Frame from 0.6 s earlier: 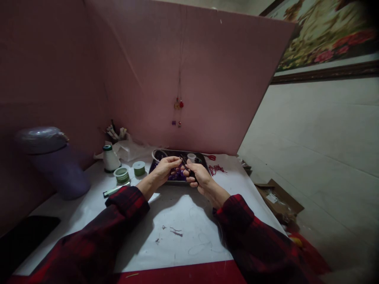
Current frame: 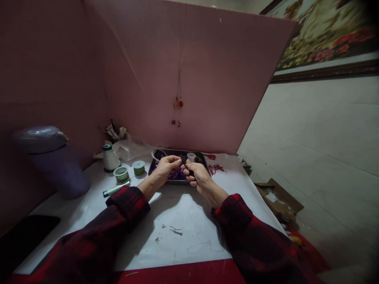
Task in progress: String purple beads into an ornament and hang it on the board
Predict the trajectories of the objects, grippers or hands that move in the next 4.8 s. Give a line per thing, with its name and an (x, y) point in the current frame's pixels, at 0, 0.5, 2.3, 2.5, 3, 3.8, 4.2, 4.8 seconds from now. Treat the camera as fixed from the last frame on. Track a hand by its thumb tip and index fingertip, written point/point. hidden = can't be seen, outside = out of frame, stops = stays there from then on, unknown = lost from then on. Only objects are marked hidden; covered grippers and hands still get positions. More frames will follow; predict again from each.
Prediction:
black scissors: (189, 169) (189, 169) (191, 167) (191, 166) (189, 155) (187, 150) (192, 150) (197, 146)
left hand: (184, 160)/(182, 162) (184, 160)/(182, 161) (176, 159)/(175, 157) (178, 160)/(176, 158) (180, 161)/(179, 159) (179, 157)/(182, 157) (187, 159)/(186, 159) (184, 161)/(182, 159)
right hand: (186, 158)/(184, 167) (186, 159)/(184, 168) (181, 167)/(184, 169) (182, 167)/(184, 168) (182, 159)/(184, 158) (184, 156)/(180, 153) (190, 155)/(188, 152) (192, 150)/(194, 147)

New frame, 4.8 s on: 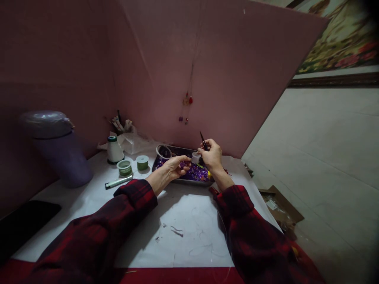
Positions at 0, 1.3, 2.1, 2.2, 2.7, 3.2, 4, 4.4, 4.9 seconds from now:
left hand: (190, 160)/(187, 157) (190, 161)/(194, 157) (191, 159)/(194, 160) (191, 159)/(194, 160) (192, 156)/(195, 159) (191, 157)/(192, 161) stops
right hand: (199, 149)/(201, 146) (198, 146)/(201, 145) (198, 147)/(200, 145) (202, 145)/(204, 144) (194, 148)/(196, 147) (205, 144)/(207, 143) (203, 145)/(204, 145) (202, 144)/(203, 143) (207, 143)/(208, 143)

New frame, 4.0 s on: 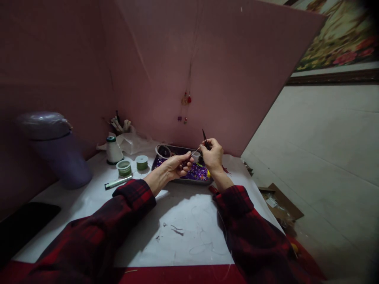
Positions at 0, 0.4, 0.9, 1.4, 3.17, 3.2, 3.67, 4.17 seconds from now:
black scissors: (207, 144) (206, 142) (210, 142) (217, 142) (223, 154) (223, 153) (229, 146) (231, 142)
bunch of purple beads: (185, 162) (186, 160) (186, 161) (183, 162) (172, 160) (173, 162) hidden hidden
left hand: (191, 152)/(192, 161) (189, 151)/(191, 160) (190, 153)/(191, 161) (190, 159)/(190, 160) (177, 154)/(177, 152) (178, 155)/(178, 154) (220, 180)/(218, 194) outside
right hand: (201, 145)/(202, 144) (200, 143)/(202, 142) (205, 142)/(206, 141) (210, 142)/(213, 141) (224, 157)/(219, 158) (224, 157)/(219, 158) (226, 146)/(224, 148) (227, 141)/(225, 144)

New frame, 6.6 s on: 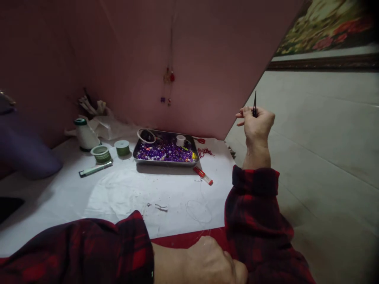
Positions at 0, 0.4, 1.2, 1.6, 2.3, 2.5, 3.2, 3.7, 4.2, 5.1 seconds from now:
black scissors: (255, 110) (211, 117) (202, 149) (201, 165) stops
bunch of purple beads: hidden hidden (150, 146) (152, 148) (151, 147) (154, 148) (157, 150) stops
left hand: (231, 281)/(229, 279) (172, 144)/(169, 150) (148, 137)/(158, 135) (148, 136)/(160, 136) (144, 132)/(159, 132) (147, 133)/(163, 134) (153, 136)/(167, 135) (149, 135)/(165, 137) stops
right hand: (245, 105)/(241, 111) (197, 123)/(199, 126) (207, 148)/(206, 153) (204, 152)/(205, 155) (161, 147)/(155, 145) (157, 148)/(156, 148) (163, 141)/(163, 144) (170, 142)/(163, 138) (167, 146)/(159, 143) (163, 150)/(152, 149)

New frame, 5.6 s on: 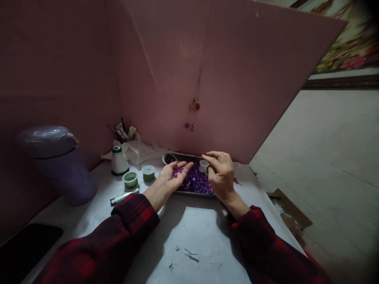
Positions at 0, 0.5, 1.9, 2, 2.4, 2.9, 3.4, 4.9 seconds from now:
left hand: (179, 164)/(184, 159) (177, 160)/(180, 161) (179, 160)/(192, 168) (180, 163)/(189, 167) (178, 163)/(181, 165) stops
right hand: (211, 165)/(201, 158) (203, 174)/(200, 175) (195, 169)/(193, 167) (198, 166)/(195, 165) (205, 172)/(202, 172) (202, 172)/(195, 172) (191, 176)/(189, 177) (194, 173)/(189, 174)

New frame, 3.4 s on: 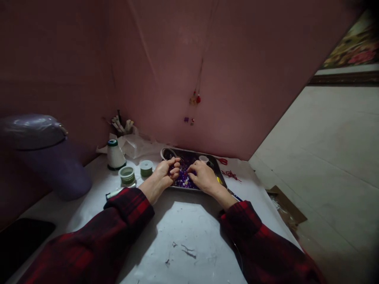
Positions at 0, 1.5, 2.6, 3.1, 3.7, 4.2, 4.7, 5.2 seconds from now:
right hand: (190, 172)/(187, 173) (192, 169)/(187, 169) (211, 176)/(209, 176) (204, 181)/(203, 180) (200, 174)/(199, 175) (204, 174)/(203, 175) (210, 175)/(206, 175) (203, 176)/(199, 176)

